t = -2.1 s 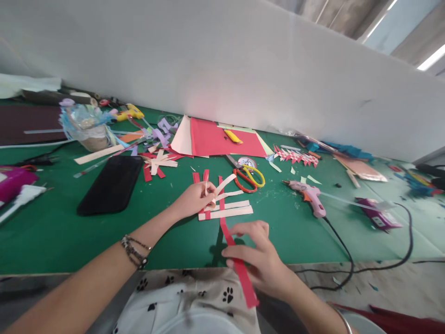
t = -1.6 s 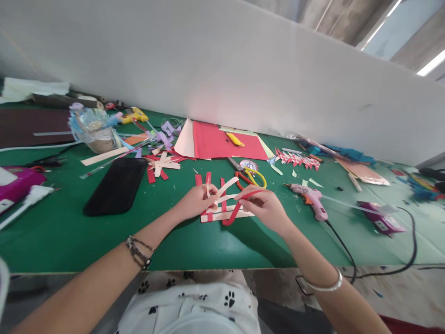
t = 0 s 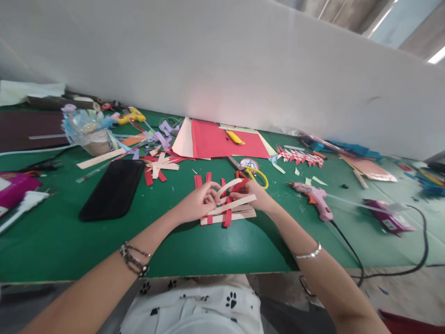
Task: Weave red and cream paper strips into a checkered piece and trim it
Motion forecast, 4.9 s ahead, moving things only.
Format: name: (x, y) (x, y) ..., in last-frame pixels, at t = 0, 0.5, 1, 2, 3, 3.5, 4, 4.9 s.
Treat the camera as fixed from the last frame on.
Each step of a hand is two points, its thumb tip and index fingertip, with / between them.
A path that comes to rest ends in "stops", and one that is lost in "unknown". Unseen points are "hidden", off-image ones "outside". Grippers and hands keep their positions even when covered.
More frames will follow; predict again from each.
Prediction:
long red paper strip: (229, 200) (235, 203) (243, 205) (231, 206) (224, 206) (224, 205) (224, 198) (244, 210)
left hand: (216, 206)/(222, 194) (219, 210)/(216, 203) (216, 210)/(214, 203) (219, 209)/(214, 203) (222, 219)/(214, 208) (226, 227)/(216, 212) (222, 223)/(220, 215) (219, 222)/(220, 220)
right hand: (231, 196)/(230, 196) (240, 197)/(240, 197) (250, 193)/(247, 196) (237, 194)/(230, 195) (223, 190)/(220, 193) (223, 188)/(227, 191) (223, 188)/(228, 191) (255, 209)/(255, 215)

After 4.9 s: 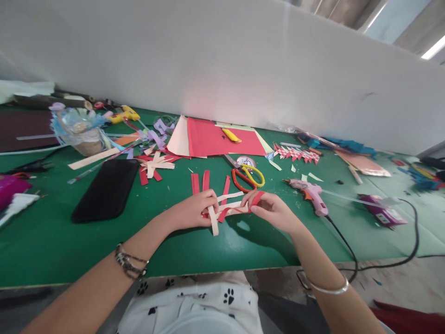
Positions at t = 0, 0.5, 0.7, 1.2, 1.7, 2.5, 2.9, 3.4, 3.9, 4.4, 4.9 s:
long red paper strip: (240, 208) (239, 244) (235, 244) (231, 239) (231, 241) (220, 239) (220, 240) (232, 221) (229, 208) (221, 202) (223, 198)
left hand: (216, 220)/(216, 218) (216, 218)/(217, 216) (216, 217)/(216, 216) (217, 216)/(216, 217) (221, 217)/(216, 217) (220, 220)/(221, 214) (220, 216)/(214, 218) (218, 210)/(209, 217) (219, 215)/(211, 216) (218, 218)/(208, 216) (217, 220)/(207, 218)
right hand: (250, 206)/(250, 212) (251, 239)/(250, 244) (247, 240)/(248, 244) (248, 231)/(247, 237) (244, 232)/(243, 237) (229, 234)/(225, 239) (232, 232)/(230, 236) (246, 215)/(242, 218) (241, 196)/(242, 200) (231, 190)/(232, 193) (228, 192)/(227, 185)

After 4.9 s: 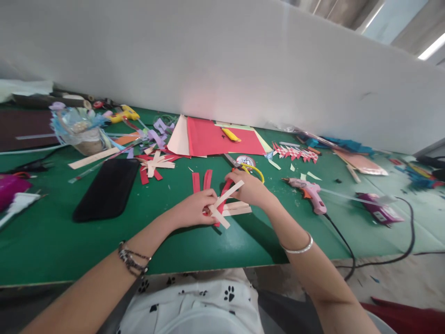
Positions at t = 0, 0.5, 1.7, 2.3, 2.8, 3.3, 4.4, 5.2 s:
red and cream woven paper piece: (218, 205) (217, 205) (216, 204) (214, 203) (211, 203) (210, 205) (207, 207) (206, 208)
long red paper strip: (223, 197) (222, 196) (213, 189) (212, 187) (212, 189) (212, 189) (211, 192) (207, 191)
left hand: (217, 218)/(207, 216) (217, 218)/(209, 218) (219, 222)/(228, 193) (207, 200)/(210, 186) (207, 214)/(210, 195) (207, 216)/(211, 196) (203, 221)/(205, 196) (202, 221)/(205, 206)
right hand: (228, 191)/(227, 184) (223, 193)/(217, 183) (214, 182)/(211, 172) (213, 180)/(212, 167) (243, 159)/(239, 157) (227, 197)/(217, 194) (219, 206)/(213, 198) (217, 205)/(213, 200)

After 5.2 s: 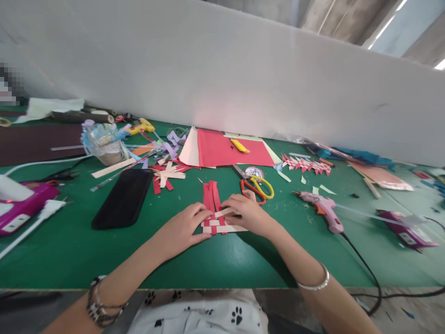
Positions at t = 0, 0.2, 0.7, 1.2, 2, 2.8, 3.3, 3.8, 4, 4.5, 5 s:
left hand: (212, 234)/(215, 217) (211, 233)/(214, 220) (212, 232)/(217, 207) (213, 235)/(220, 211) (212, 236)/(222, 213) (211, 234)/(219, 211) (212, 233)/(213, 209) (211, 232)/(215, 211) (210, 230)/(216, 211) (208, 232)/(210, 215) (206, 230)/(211, 217)
right hand: (227, 217)/(223, 212) (225, 218)/(223, 214) (233, 231)/(232, 224) (227, 232)/(227, 225) (223, 233)/(223, 224) (222, 226)/(216, 204) (220, 232)/(215, 211) (221, 232)/(218, 214) stops

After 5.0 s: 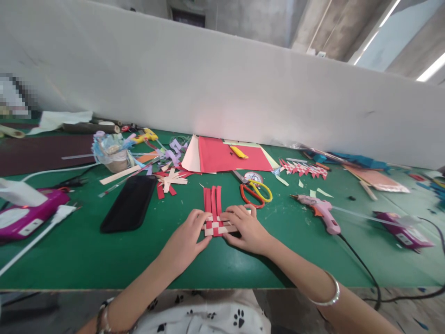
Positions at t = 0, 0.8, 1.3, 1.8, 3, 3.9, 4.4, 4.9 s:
left hand: (209, 233)/(213, 220) (200, 255)/(211, 227) (199, 269)/(210, 230) (199, 269)/(209, 232) (209, 229)/(209, 226) (202, 263)/(212, 225) (200, 269)/(213, 231) (199, 271)/(215, 234)
right hand: (225, 234)/(220, 220) (221, 234)/(218, 220) (218, 232)/(217, 220) (219, 236)/(217, 221) (214, 235)/(214, 221) (214, 235)/(213, 221) (211, 238)/(212, 223) (220, 239)/(215, 222)

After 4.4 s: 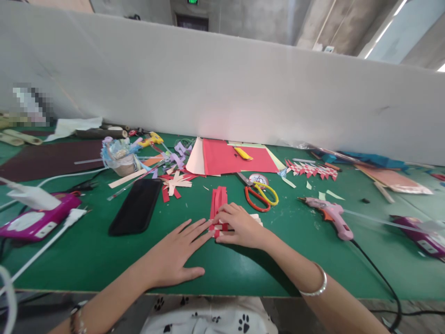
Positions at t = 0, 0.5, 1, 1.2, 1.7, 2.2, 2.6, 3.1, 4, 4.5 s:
right hand: (216, 241)/(217, 226) (225, 243)/(220, 226) (230, 237)/(223, 227) (228, 238)/(223, 227) (226, 238)/(226, 225) (224, 238)/(218, 224) (224, 238)/(224, 229) (225, 237)/(223, 230) (232, 243)/(228, 229) (229, 237)/(229, 228)

